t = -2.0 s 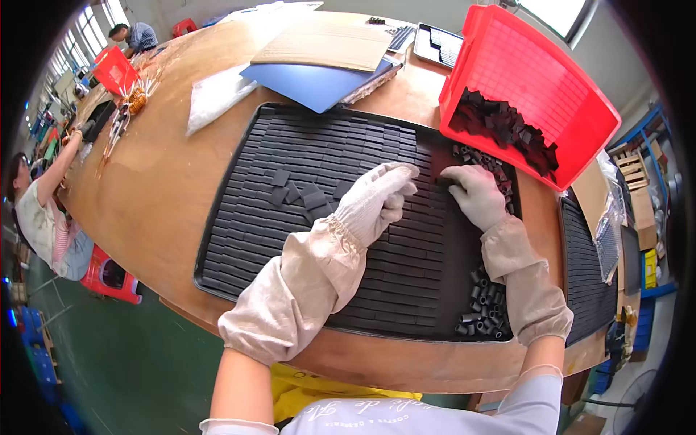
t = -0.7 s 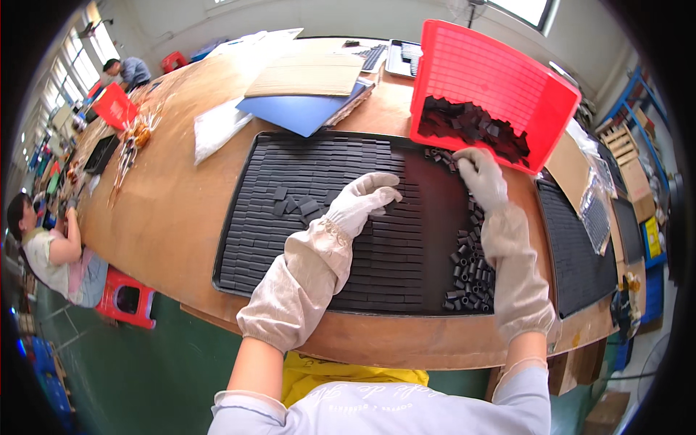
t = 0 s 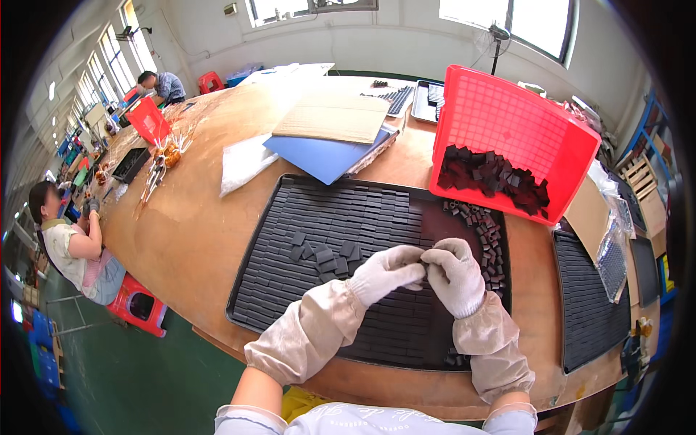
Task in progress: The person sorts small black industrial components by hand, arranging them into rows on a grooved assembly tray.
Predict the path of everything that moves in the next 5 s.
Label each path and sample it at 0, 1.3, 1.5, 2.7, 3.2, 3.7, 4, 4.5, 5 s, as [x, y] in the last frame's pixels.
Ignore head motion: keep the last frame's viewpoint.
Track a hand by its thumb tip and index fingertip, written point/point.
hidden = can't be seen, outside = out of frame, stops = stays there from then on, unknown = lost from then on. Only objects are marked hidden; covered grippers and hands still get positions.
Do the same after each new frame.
left hand: [420, 268]/[427, 255] [406, 250]/[410, 244] [409, 258]/[412, 249] [418, 271]/[419, 267] [413, 269]/[415, 263] [410, 222]/[414, 209] [407, 208]/[409, 201] [410, 214]/[425, 204] [351, 188]/[363, 171]
right hand: [433, 264]/[428, 256] [433, 265]/[428, 251] [427, 274]/[416, 255] [431, 266]/[427, 253] [429, 270]/[417, 253] [396, 327]/[382, 312] [385, 330]/[372, 319] [390, 330]/[372, 317] [389, 328]/[378, 316]

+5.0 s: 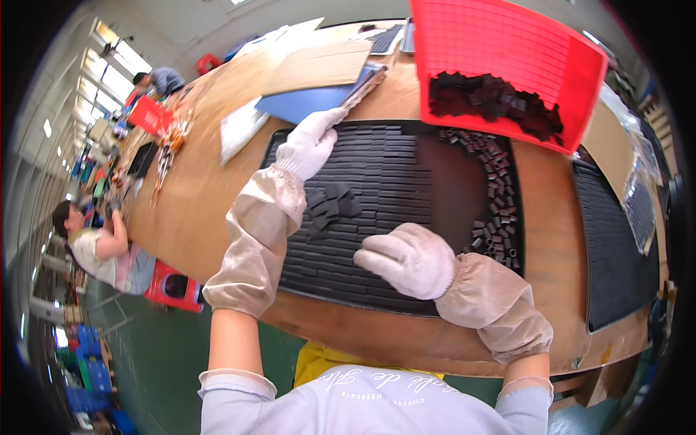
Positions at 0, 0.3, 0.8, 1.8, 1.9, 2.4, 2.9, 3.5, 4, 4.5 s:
pile of flat black sleeves: [332, 204] [332, 204] [346, 205] [351, 198] [358, 195] [368, 192] [356, 198] stops
small bunch of flat black sleeves: hidden hidden hidden hidden hidden hidden [330, 159] [367, 172] [406, 207] [427, 211]
left hand: [332, 131]/[342, 113] [287, 195]/[290, 177] [351, 227]/[333, 180] [352, 218]/[349, 171] [359, 212]/[359, 173] [364, 196]/[371, 180] [324, 159]/[334, 150] [360, 148]/[375, 151] [409, 183]/[418, 187] [427, 213]/[437, 198]
right hand: [379, 270]/[364, 257] [383, 268]/[363, 256] [393, 290]/[361, 277] [437, 296]/[411, 282] [438, 297]/[413, 283] [452, 294]/[430, 281] [452, 292]/[431, 277] [497, 222]/[490, 211] [521, 210]/[522, 203] [474, 234]/[474, 220]

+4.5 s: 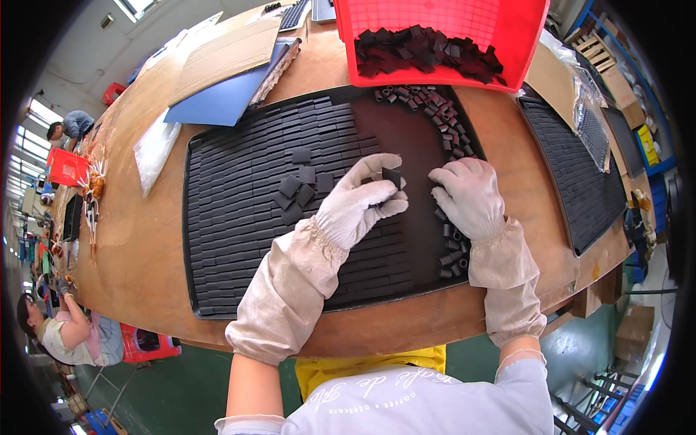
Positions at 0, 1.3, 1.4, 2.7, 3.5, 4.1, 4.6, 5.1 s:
small bunch of flat black sleeves: [387, 179] hidden hidden hidden [384, 189] [391, 198] [389, 199] [384, 187]
left hand: [388, 181]/[394, 162] [434, 206]/[429, 190] [435, 203]/[433, 190] [430, 207]/[424, 196] [416, 188]/[417, 184] [423, 199]/[425, 193] [420, 202]/[422, 194] [419, 187]/[418, 176]
right hand: [441, 191]/[437, 176] [444, 192]/[434, 183] [448, 190]/[437, 180] [444, 202]/[431, 192] [454, 188]/[448, 169] [444, 197]/[436, 179] [437, 200]/[438, 189] [455, 223]/[445, 199]

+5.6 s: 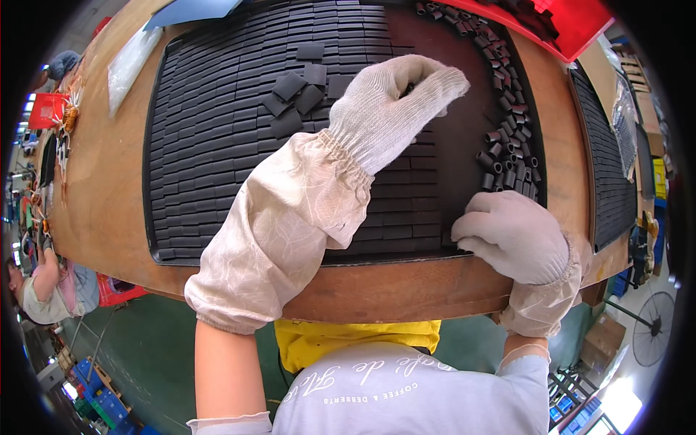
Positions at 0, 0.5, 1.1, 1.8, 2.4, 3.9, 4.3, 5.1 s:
small bunch of flat black sleeves: [409, 89] [435, 112] hidden hidden hidden [436, 130] [434, 143] hidden
short black tube: hidden hidden hidden hidden hidden [509, 146] [493, 145] hidden
left hand: [458, 84]/[456, 86] [449, 134]/[463, 98] [460, 153]/[470, 110] [479, 143]/[493, 125] [486, 155]/[481, 139] [477, 148]/[476, 130] [482, 162]/[478, 150] [453, 237]/[447, 220]
right hand: [470, 243]/[465, 236] [506, 151]/[509, 133] [486, 150]/[486, 128] [503, 144]/[501, 131] [514, 145]/[508, 130] [513, 163]/[526, 142] [505, 153]/[502, 142] [511, 136]/[512, 125]

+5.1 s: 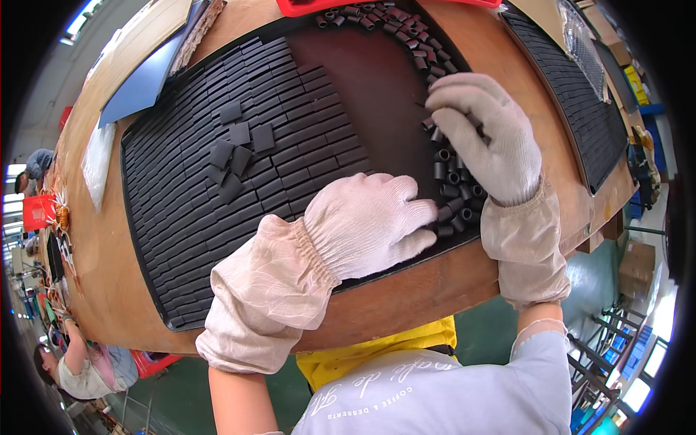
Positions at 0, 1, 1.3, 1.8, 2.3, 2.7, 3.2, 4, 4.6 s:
small bunch of flat black sleeves: hidden [381, 160] [386, 171] [386, 165] [369, 163] [356, 156] [363, 164] [363, 143] [363, 126]
flat black sleeve: hidden hidden hidden [417, 158] [402, 141] [409, 134] [410, 144] hidden hidden
short black tube: hidden hidden hidden hidden hidden [440, 128] [420, 139] hidden hidden
left hand: [420, 240]/[410, 225] [390, 188]/[408, 124] [398, 191]/[405, 119] [419, 185]/[407, 116] [412, 163]/[400, 133] [399, 146]/[398, 128] [413, 159]/[409, 148] [413, 203]/[409, 192] [364, 149]/[366, 82]
right hand: [442, 119]/[438, 106] [442, 139]/[442, 121] [416, 177]/[406, 157] [441, 151]/[431, 134] [439, 145]/[426, 129] [451, 131]/[454, 105] [430, 145]/[425, 129] [412, 154]/[395, 137] [417, 162]/[410, 144]

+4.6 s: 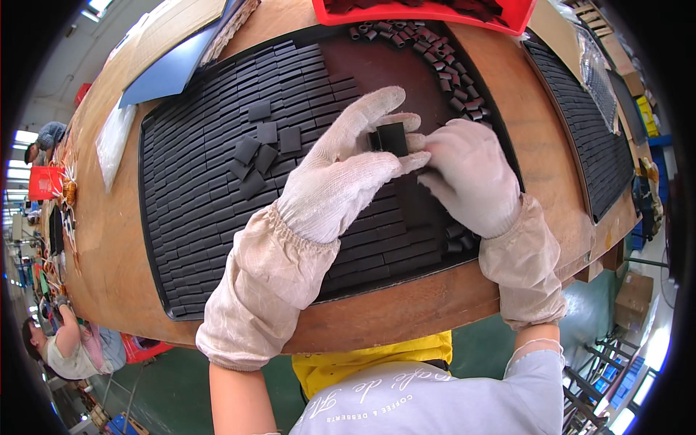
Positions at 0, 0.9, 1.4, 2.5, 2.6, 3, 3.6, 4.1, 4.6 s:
small bunch of flat black sleeves: [389, 139] [384, 158] [380, 167] [376, 161] [378, 166] [377, 169] hidden hidden [390, 167]
short black tube: hidden hidden [462, 140] [454, 145] [445, 154] [437, 156] hidden hidden hidden
left hand: [389, 161]/[395, 97] [422, 169]/[428, 148] [427, 176]/[424, 157] [419, 161]/[417, 148] [423, 167]/[422, 153] [423, 176]/[419, 161] [412, 219]/[401, 205] [415, 210]/[415, 202] [400, 193]/[427, 151]
right hand: [433, 179]/[429, 161] [447, 161]/[444, 146] [450, 154]/[471, 117] [464, 157]/[453, 121] [452, 164]/[442, 131] [444, 167]/[444, 150] [470, 136]/[465, 123] [447, 164]/[438, 144] [448, 163]/[440, 153]

